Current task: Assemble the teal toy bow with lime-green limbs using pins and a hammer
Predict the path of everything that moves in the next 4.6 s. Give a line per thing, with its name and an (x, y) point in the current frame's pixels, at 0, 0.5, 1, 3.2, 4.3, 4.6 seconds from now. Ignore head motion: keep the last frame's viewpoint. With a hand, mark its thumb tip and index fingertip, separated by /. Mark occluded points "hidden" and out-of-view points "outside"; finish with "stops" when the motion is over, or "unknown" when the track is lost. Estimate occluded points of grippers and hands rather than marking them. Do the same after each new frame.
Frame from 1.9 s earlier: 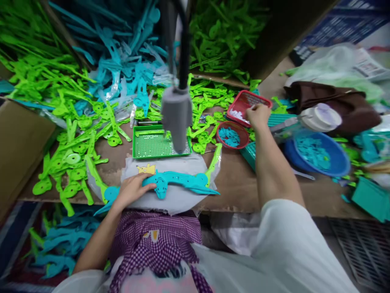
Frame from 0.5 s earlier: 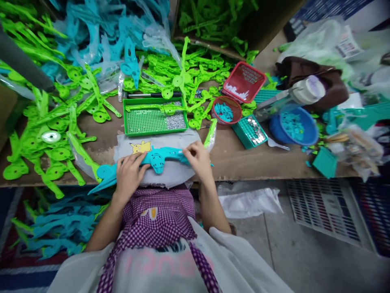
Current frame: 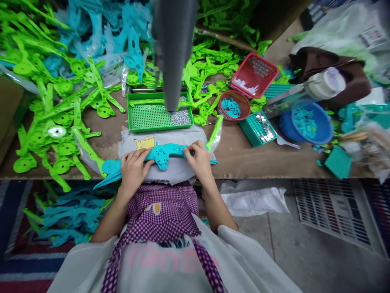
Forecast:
teal toy bow with lime-green limbs: (161, 155) (157, 159) (150, 157) (167, 148) (159, 140) (162, 145)
left hand: (153, 160)/(152, 148) (118, 173)/(107, 163) (89, 163)/(95, 160) (145, 172)/(135, 163) (211, 160)/(205, 149) (211, 170)/(205, 156)
right hand: (185, 149)/(186, 155) (176, 160)/(178, 148) (142, 163)/(137, 153) (261, 123)/(249, 131) (254, 109)/(245, 116) (218, 105)/(217, 106)

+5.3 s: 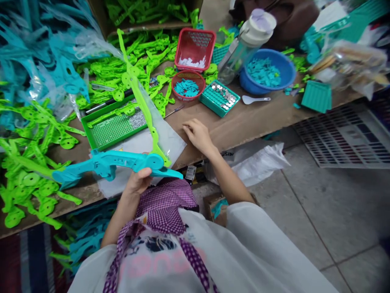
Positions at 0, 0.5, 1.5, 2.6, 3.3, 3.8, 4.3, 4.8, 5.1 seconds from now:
teal toy bow with lime-green limbs: (104, 164) (105, 158) (109, 156) (110, 149) (109, 150) (111, 152) (113, 155) (111, 150) (105, 151)
thin metal pick tool: (174, 112) (170, 113) (163, 153) (165, 155) (163, 155) (174, 141) (168, 141) (159, 142) (152, 143)
left hand: (152, 167)/(149, 155) (152, 157)/(149, 151) (150, 155)/(145, 153) (148, 153)/(143, 154) (148, 153)/(143, 152) (154, 154)/(148, 153) (161, 158)/(155, 157) (158, 154)/(155, 152) (145, 169)/(145, 164)
right hand: (183, 125)/(179, 125) (177, 112)/(174, 114) (162, 157)/(166, 162) (163, 160)/(170, 159) (161, 159)/(167, 160) (170, 124)/(169, 118) (160, 116)/(158, 120) (184, 129)/(178, 132) (178, 118)/(180, 115)

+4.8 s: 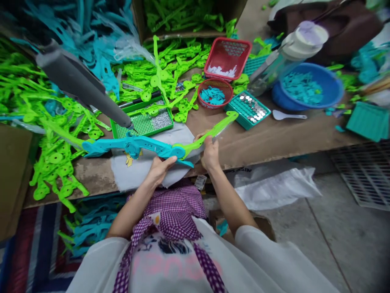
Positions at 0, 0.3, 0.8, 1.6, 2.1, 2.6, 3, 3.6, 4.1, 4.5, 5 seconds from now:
teal toy bow with lime-green limbs: (133, 146) (130, 146) (134, 144) (139, 144) (152, 152) (155, 148) (154, 147) (155, 146) (154, 146) stops
thin metal pick tool: (213, 125) (220, 118) stops
left hand: (178, 157)/(174, 154) (162, 170)/(162, 164) (121, 152)/(122, 145) (123, 150)/(123, 145) (122, 169)/(119, 156) (140, 163)/(140, 150) (148, 159)/(149, 148) (151, 158)/(148, 146) (152, 158)/(148, 148) stops
right hand: (209, 136)/(201, 138) (206, 124)/(207, 122) (193, 142)/(192, 132) (176, 138)/(175, 131) (189, 144)/(188, 138) (192, 152)/(190, 147) (219, 145)/(212, 142) (193, 106)/(189, 104) (200, 110)/(196, 109) (179, 102)/(178, 105) (137, 88)/(138, 92)

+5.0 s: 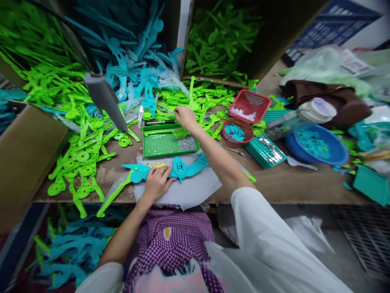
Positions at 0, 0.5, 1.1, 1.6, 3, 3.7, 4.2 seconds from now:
small hammer with black grip: (158, 123) (158, 123) (164, 123) (163, 114) (234, 173) (276, 145) (226, 188)
left hand: (174, 178)/(172, 167) (175, 177)/(173, 167) (175, 177)/(173, 166) (174, 177)/(173, 165) (165, 177)/(166, 168) (172, 176)/(168, 163) (171, 180)/(169, 169)
right hand: (175, 111)/(172, 114) (168, 109)/(168, 108) (173, 119)/(174, 122) (170, 117)/(175, 121) (235, 177)/(225, 177) (285, 167)/(257, 160) (231, 198)/(225, 199)

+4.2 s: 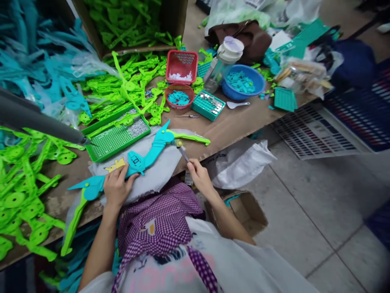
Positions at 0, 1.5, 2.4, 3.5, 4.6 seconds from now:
small hammer with black grip: (185, 155) (188, 147) (159, 158) (126, 183) (57, 199)
left hand: (136, 174)/(129, 164) (135, 176)/(129, 167) (136, 177)/(128, 166) (78, 227)/(82, 235) (79, 229)/(82, 235)
right hand: (190, 163)/(188, 165) (194, 152)/(193, 157) (165, 167)/(169, 174) (129, 188)/(137, 188) (65, 207)/(64, 197)

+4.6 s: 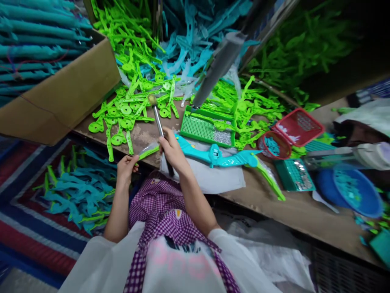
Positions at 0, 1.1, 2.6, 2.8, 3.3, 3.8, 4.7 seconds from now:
teal toy bow with lime-green limbs: (214, 155) (215, 147) (225, 146) (215, 151) (209, 148) (216, 146) (221, 142)
small hammer with black grip: (160, 129) (208, 101) stops
left hand: (140, 156)/(135, 162) (128, 142)/(123, 146) (198, 147)/(197, 141) (190, 149)/(192, 142) (187, 143)/(183, 141) (198, 129)/(189, 132) (150, 124)/(150, 119)
right hand: (162, 138)/(160, 131) (201, 144)/(200, 130) (270, 171)/(268, 166) (264, 169)/(270, 161) (229, 150)/(224, 146) (273, 171)/(272, 162) (261, 163)/(261, 155)

